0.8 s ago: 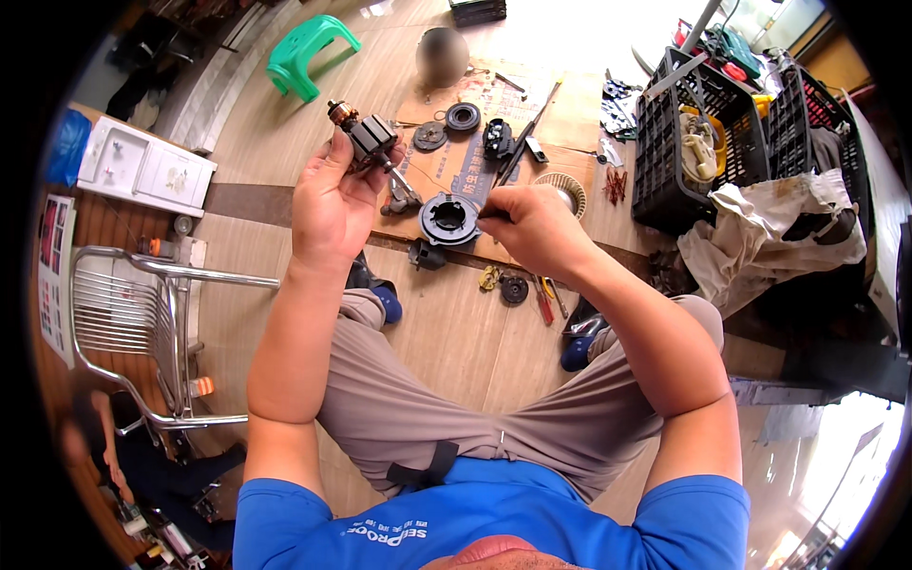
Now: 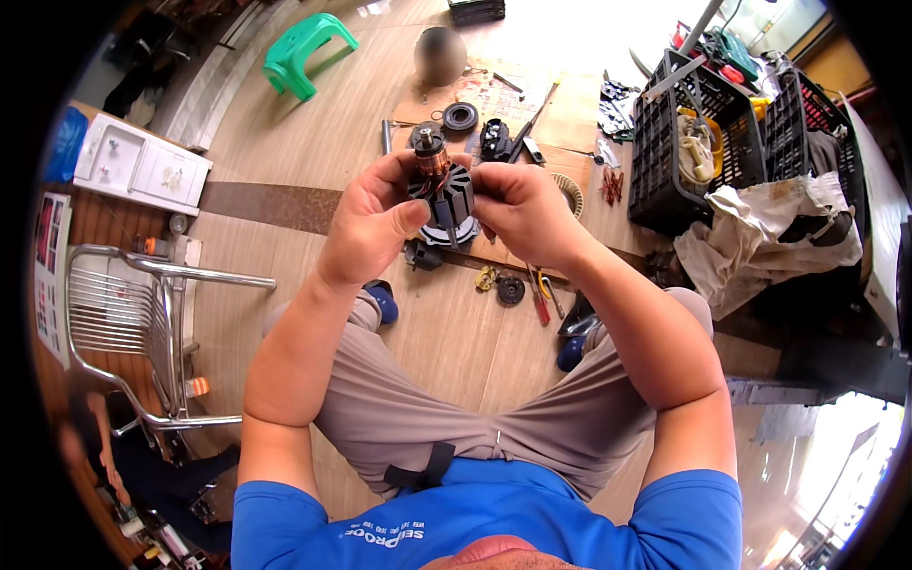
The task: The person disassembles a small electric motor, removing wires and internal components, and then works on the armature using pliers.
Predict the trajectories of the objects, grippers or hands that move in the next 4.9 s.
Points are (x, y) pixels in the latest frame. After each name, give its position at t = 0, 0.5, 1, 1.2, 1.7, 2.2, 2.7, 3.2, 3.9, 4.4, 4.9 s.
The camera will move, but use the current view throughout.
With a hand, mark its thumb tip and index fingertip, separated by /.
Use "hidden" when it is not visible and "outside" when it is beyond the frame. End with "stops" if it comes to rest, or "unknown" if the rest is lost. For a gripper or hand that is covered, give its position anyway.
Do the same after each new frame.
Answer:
motor armature with copper commutator: (443, 192) (445, 196) (452, 201) (445, 189) (413, 166) (384, 147) (447, 194) (443, 192) (451, 200) (429, 179) (386, 149)
thin copper wire: (475, 177) (476, 186) (489, 168) (491, 172) (477, 194) (474, 221) (474, 208) (474, 192) (488, 173) (486, 178) (470, 207)
left hand: (423, 206)/(438, 152) (417, 214)/(450, 156) (429, 206)/(450, 164) (443, 206)/(446, 164) (428, 187)/(422, 153) (354, 144)/(379, 128) (432, 199)/(440, 156) (410, 206)/(440, 153) (448, 228)/(456, 173) (433, 208)/(433, 163) (365, 151)/(372, 123)
right hand: (467, 205)/(452, 193) (481, 211)/(462, 192) (500, 174)/(502, 170) (505, 178)/(508, 173) (494, 201)/(499, 195) (494, 238)/(493, 223) (469, 216)/(455, 211) (478, 210)/(474, 202) (507, 180)/(512, 176) (503, 190)/(507, 183) (490, 218)/(491, 210)

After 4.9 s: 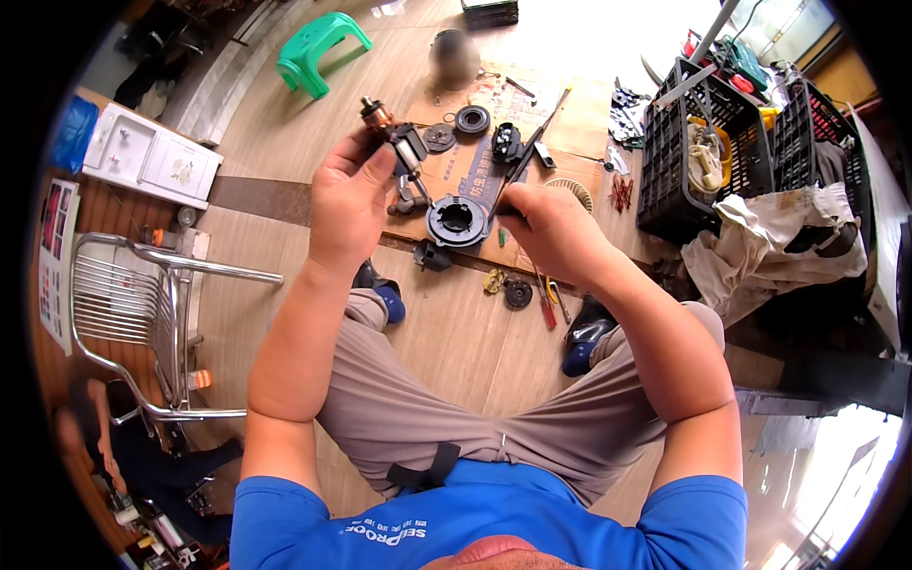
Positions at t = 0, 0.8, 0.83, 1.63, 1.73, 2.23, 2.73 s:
motor armature with copper commutator: (403, 147) (373, 143) (374, 143) (439, 197) stops
thin copper wire: (484, 208) (454, 197) (454, 197) (473, 205) (475, 206) (478, 198) (483, 194)
left hand: (383, 149)/(390, 121) (333, 131)/(372, 127) (333, 131)/(372, 127) (402, 186)/(448, 150) (405, 189)/(453, 153) (406, 208)/(447, 172) (433, 216)/(449, 170)
right hand: (504, 220)/(505, 212) (493, 227)/(500, 220) (492, 230)/(498, 223) (468, 222)/(461, 228) (465, 222)/(459, 231) (488, 206)/(483, 205) (501, 206)/(502, 201)

